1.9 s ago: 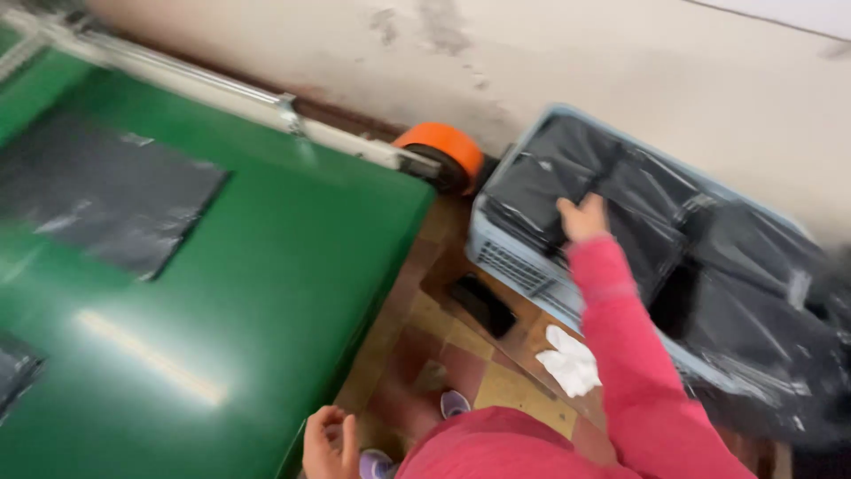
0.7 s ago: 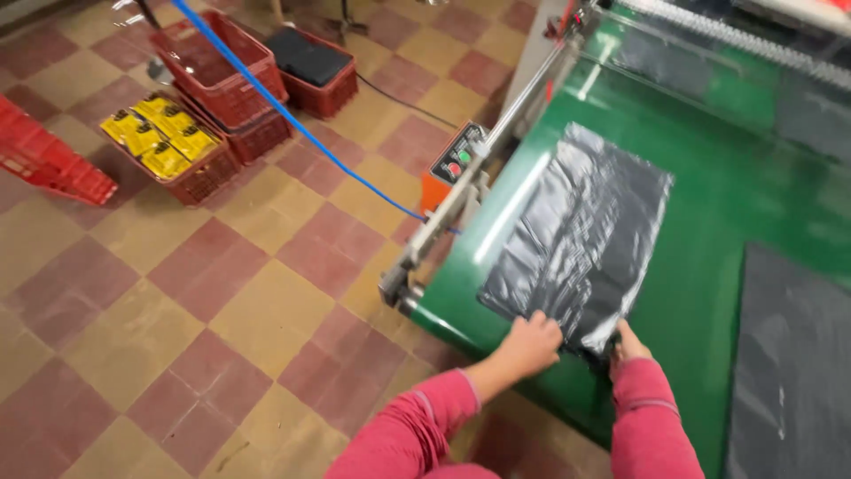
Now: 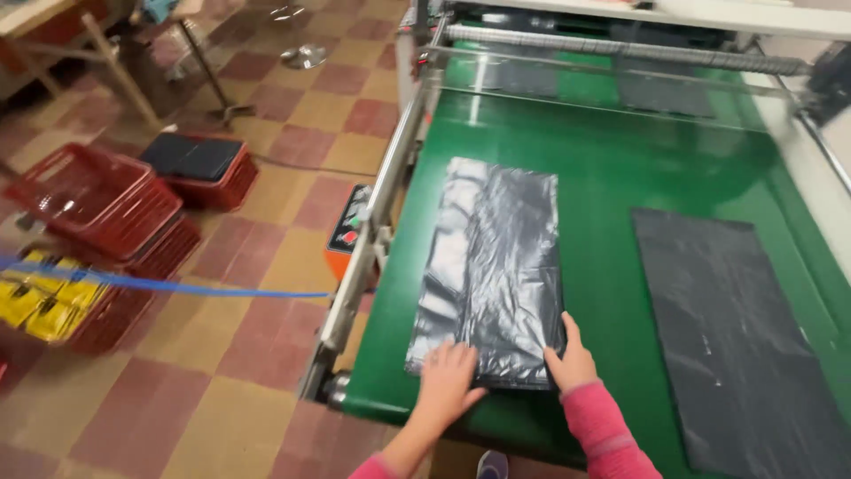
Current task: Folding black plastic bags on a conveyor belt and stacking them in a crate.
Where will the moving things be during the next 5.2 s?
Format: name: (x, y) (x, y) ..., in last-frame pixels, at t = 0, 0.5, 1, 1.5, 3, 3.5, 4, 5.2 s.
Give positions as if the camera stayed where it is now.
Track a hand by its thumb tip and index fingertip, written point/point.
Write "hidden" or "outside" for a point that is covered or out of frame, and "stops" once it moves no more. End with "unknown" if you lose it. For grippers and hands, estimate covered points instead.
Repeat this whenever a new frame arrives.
black plastic bag: (489, 273) (549, 296) (542, 324) (533, 312) (556, 370) (581, 379) (582, 323) (582, 323)
black plastic bag: (738, 339) (738, 339) (738, 339) (738, 339) (738, 339) (738, 339) (748, 325) (681, 326)
left hand: (479, 392)/(475, 354) (487, 298)/(481, 292) (486, 264)/(476, 257) (494, 288)/(503, 294) (535, 337)/(531, 355) (605, 374)/(591, 361) (795, 478)/(793, 421) (656, 246)/(641, 239)
right hand: (550, 349)/(571, 314) (646, 319)/(613, 353) (578, 264)/(590, 248) (555, 270)/(560, 250) (577, 409)/(572, 401) (736, 448)/(735, 445) outside (743, 274)/(764, 260)

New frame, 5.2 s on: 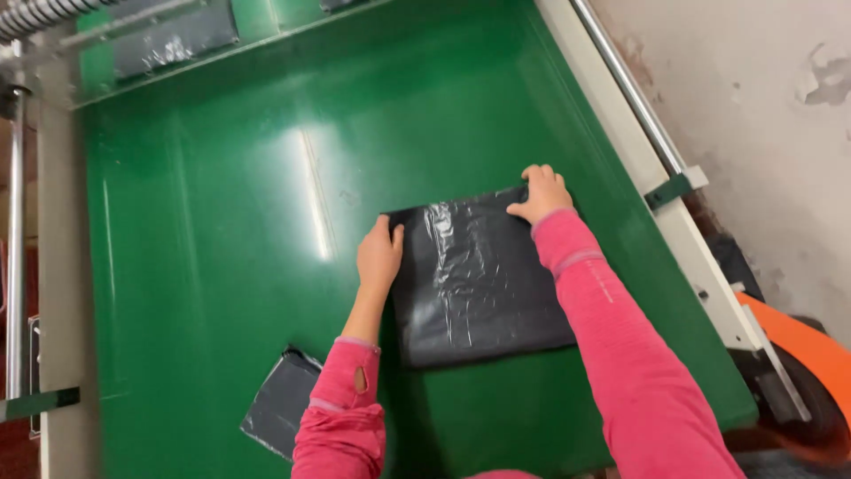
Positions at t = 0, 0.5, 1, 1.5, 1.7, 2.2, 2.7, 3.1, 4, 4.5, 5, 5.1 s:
black plastic bag: (282, 403) (282, 403) (282, 403) (282, 403) (282, 403) outside hidden hidden hidden hidden hidden hidden
black plastic bag: (479, 279) (478, 290) (501, 308) (532, 352) (544, 362) (376, 368) (403, 435) outside outside hidden hidden hidden
black plastic bag: (173, 36) hidden hidden hidden hidden hidden hidden hidden hidden outside (240, 477) (238, 472)
left hand: (399, 226)/(384, 219) (357, 282)/(406, 271) (460, 400)/(452, 396) (506, 344)/(497, 355) (523, 372)/(502, 363) (318, 437)/(297, 426) (373, 469)/(353, 461) outside outside outside outside outside
right hand: (511, 206)/(528, 178) (550, 314)/(542, 308) (506, 411)/(490, 383) (564, 400)/(555, 378) (567, 407)/(563, 387) (375, 441)/(381, 406) outside/(412, 455) outside outside outside (381, 464)/(407, 455) (371, 474)/(410, 455)

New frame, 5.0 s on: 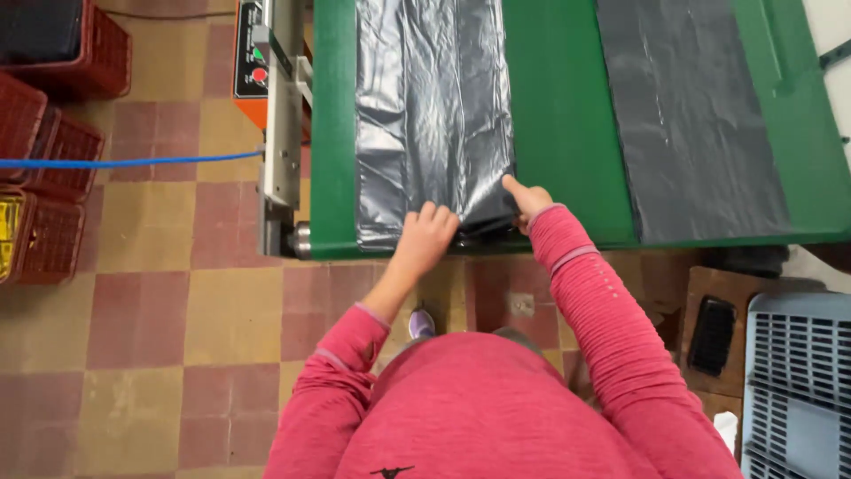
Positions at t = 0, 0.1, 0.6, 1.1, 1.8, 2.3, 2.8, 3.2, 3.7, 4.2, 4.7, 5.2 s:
black plastic bag: (433, 113) (435, 111) (429, 110) (434, 131) (454, 146) (453, 137) (460, 167) (457, 200) (439, 184) stops
black plastic bag: (691, 113) (691, 113) (691, 113) (691, 113) (691, 113) (691, 113) (691, 113) (691, 113) (710, 130) (697, 97) (628, 101) (637, 87)
left hand: (447, 227)/(447, 223) (445, 229)/(444, 227) (428, 245)/(427, 214) (370, 204)/(369, 195) (411, 78)/(394, 73) (364, 90)/(380, 95) (426, 204)/(418, 202) (436, 171)/(421, 179) (617, 277)/(647, 239) (637, 172)/(633, 169) (565, 59)/(552, 67) (582, 63)/(604, 71)
right hand: (506, 180)/(517, 197) (494, 188)/(520, 197) (462, 238)/(477, 184) (514, 200)/(508, 191) (481, 70)/(482, 54) (503, 146)/(496, 133) (443, 209)/(431, 180) (482, 213)/(476, 207) (657, 279)/(677, 222) (783, 185)/(781, 174) (675, 22)/(681, 9) (684, 36)/(685, 25)

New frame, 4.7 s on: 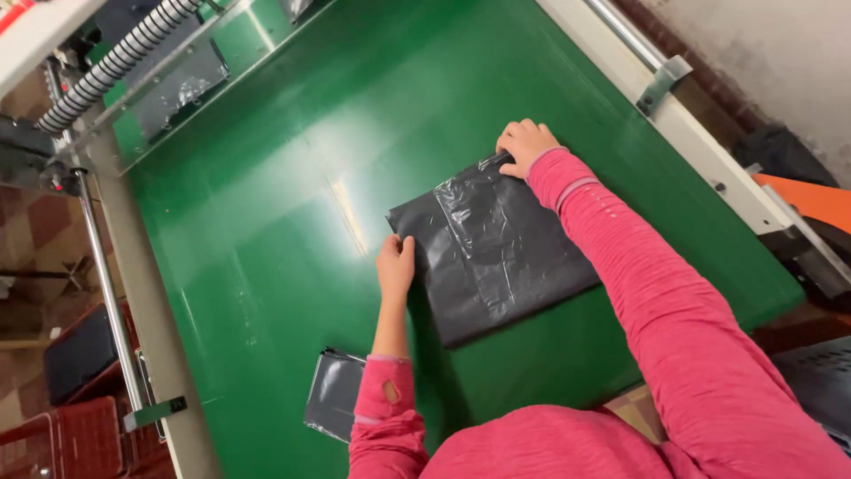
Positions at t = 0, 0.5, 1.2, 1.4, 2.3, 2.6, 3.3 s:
black plastic bag: (335, 395) (335, 395) (335, 395) (335, 395) (335, 395) (374, 401) hidden
black plastic bag: (495, 249) (484, 261) (515, 268) (529, 285) (547, 302) (414, 317) (377, 352)
left hand: (410, 236)/(404, 242) (416, 259)/(449, 244) (473, 355)/(467, 347) (507, 381)/(504, 367) (449, 429)/(429, 418) (309, 416)/(289, 408) (363, 398)/(344, 385)
right hand: (503, 168)/(503, 153) (506, 203)/(501, 195) (553, 347)/(540, 325) (521, 380)/(505, 359) (513, 382)/(524, 345) (385, 415)/(386, 384) (378, 436)/(392, 392)

